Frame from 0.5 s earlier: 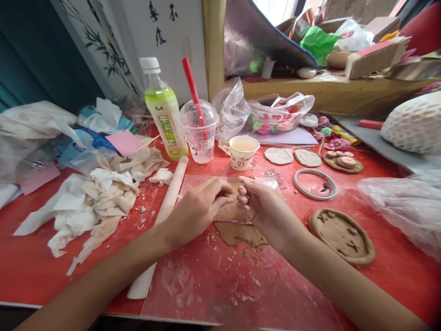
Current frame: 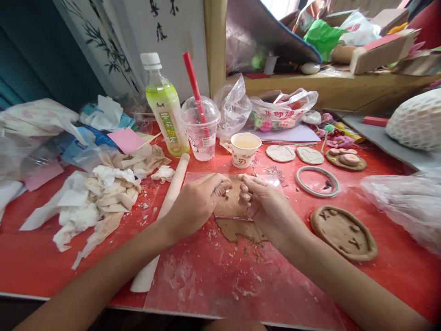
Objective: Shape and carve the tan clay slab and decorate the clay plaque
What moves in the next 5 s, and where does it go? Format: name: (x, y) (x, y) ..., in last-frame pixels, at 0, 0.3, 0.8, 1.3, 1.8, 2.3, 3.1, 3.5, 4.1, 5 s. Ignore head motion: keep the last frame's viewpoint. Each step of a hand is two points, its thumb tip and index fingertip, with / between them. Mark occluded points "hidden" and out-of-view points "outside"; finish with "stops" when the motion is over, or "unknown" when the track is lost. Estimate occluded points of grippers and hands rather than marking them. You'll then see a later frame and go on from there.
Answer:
left hand: (227, 186)/(230, 192) (226, 186)/(233, 190) (232, 190)/(225, 203) (233, 190)/(227, 192) (225, 182)/(228, 184) (224, 181)/(228, 171) (229, 186)/(232, 163) (227, 186)/(235, 173) (227, 185)/(232, 179) (227, 182)/(222, 187)
right hand: (240, 176)/(241, 178) (237, 177)/(238, 181) (234, 181)/(235, 188) (233, 183)/(234, 190) (231, 185)/(232, 191) (230, 186)/(231, 193) (230, 177)/(235, 193) (231, 176)/(240, 195) (231, 176)/(240, 194) (254, 162)/(245, 155)

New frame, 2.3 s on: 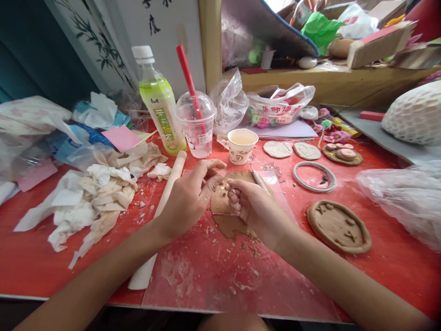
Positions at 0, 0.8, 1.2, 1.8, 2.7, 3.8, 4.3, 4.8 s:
thin pink carving stick: (232, 214) (232, 214) (232, 214) (232, 214) (232, 214) (223, 217) (222, 218) (224, 216)
left hand: (220, 177)/(224, 167) (225, 182)/(229, 159) (223, 182)/(232, 169) (224, 181)/(228, 175) (223, 178)/(219, 183) (226, 182)/(212, 199) (222, 183)/(230, 174) (225, 191)/(233, 185)
right hand: (227, 183)/(228, 189) (226, 174)/(231, 189) (227, 172)/(237, 191) (227, 172)/(237, 190) (250, 158)/(242, 151) (230, 219)/(243, 220) stops

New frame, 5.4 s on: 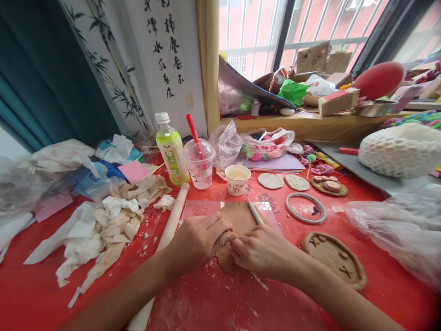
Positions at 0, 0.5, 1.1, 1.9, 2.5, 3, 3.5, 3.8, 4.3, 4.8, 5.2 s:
thin pink carving stick: (254, 275) (230, 239) (225, 222) (232, 207) (228, 210) (227, 209) (226, 211) stops
left hand: (231, 233)/(229, 233) (225, 226)/(223, 228) (213, 206)/(216, 214) (216, 208)/(219, 215) (223, 218)/(223, 216) (230, 227)/(225, 224) (228, 223)/(223, 222) (221, 218)/(223, 214) (227, 220)/(221, 220) (225, 218)/(224, 216) (222, 216)/(225, 211)
right hand: (235, 249)/(242, 254) (236, 243)/(245, 251) (233, 228)/(242, 236) (243, 216)/(238, 214) (250, 219)/(235, 211) (247, 218)/(235, 212) (243, 218)/(235, 212) (240, 221)/(234, 216) (240, 222)/(234, 219) (240, 221)/(235, 219) (241, 218)/(237, 218)

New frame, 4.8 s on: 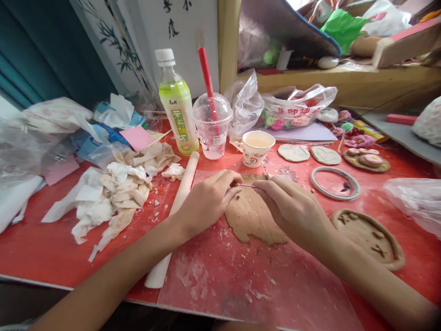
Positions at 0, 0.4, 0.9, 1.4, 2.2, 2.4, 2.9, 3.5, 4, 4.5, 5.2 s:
thin pink carving stick: (248, 185) (250, 182) (250, 182) (250, 183) (252, 180) (251, 180) (251, 181) (251, 196) (244, 192) (245, 192) (247, 195)
left hand: (242, 189)/(241, 187) (239, 186)/(243, 181) (245, 189)/(243, 190) (244, 189)/(244, 188) (244, 192)/(244, 190) (240, 191)/(246, 179) (237, 190)/(244, 177) (244, 188)/(247, 183) (251, 198)/(254, 188) (250, 199)/(252, 186) (246, 194)/(249, 188)
right hand: (262, 192)/(254, 191) (263, 189)/(257, 189) (261, 190)/(256, 190) (260, 190)/(255, 190) (263, 189)/(259, 185) (262, 188)/(258, 186) (262, 189)/(256, 188) (256, 189)/(249, 188) (250, 194)/(237, 195) (251, 192)/(246, 202) (259, 179)/(243, 193)

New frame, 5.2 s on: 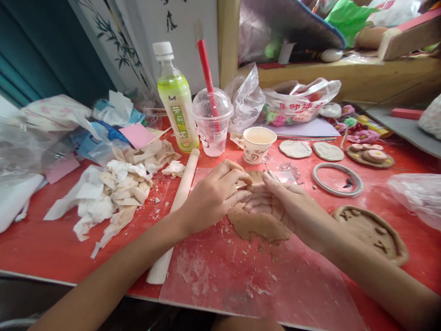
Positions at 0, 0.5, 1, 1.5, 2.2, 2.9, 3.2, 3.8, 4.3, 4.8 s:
thin pink carving stick: (248, 191) hidden hidden hidden (267, 194) (267, 194) (266, 195) (263, 193) (258, 192) (257, 192)
small tan clay lump: hidden hidden hidden (242, 191) (240, 187) (238, 183) (238, 183) (238, 183) (238, 185) (239, 186)
left hand: (247, 191)/(250, 185) (243, 189)/(248, 184) (247, 186)/(243, 181) (249, 189)/(245, 188) (247, 183)/(245, 187) (232, 164)/(243, 180) (233, 164)/(243, 176) (234, 167)/(242, 178) (243, 178)/(241, 182) (243, 187)/(247, 183)
right hand: (260, 175)/(243, 190) (263, 172)/(242, 188) (259, 175)/(243, 191) (256, 177)/(248, 200) (265, 122)/(258, 135) (286, 146)/(266, 142) (288, 161)/(262, 159) (268, 183)/(250, 183) (267, 193)/(245, 181) (265, 195)/(244, 174)

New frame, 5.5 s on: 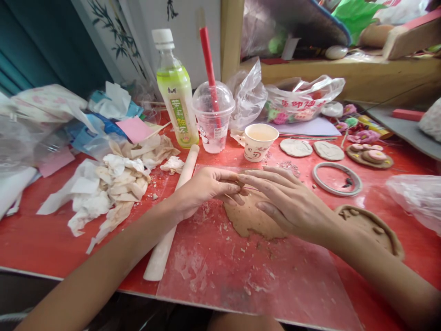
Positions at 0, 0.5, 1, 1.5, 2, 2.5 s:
right hand: (255, 203)/(239, 178) (259, 199)/(244, 179) (262, 197)/(246, 179) (263, 199)/(245, 179) (260, 199)/(248, 181) (258, 199)/(248, 180)

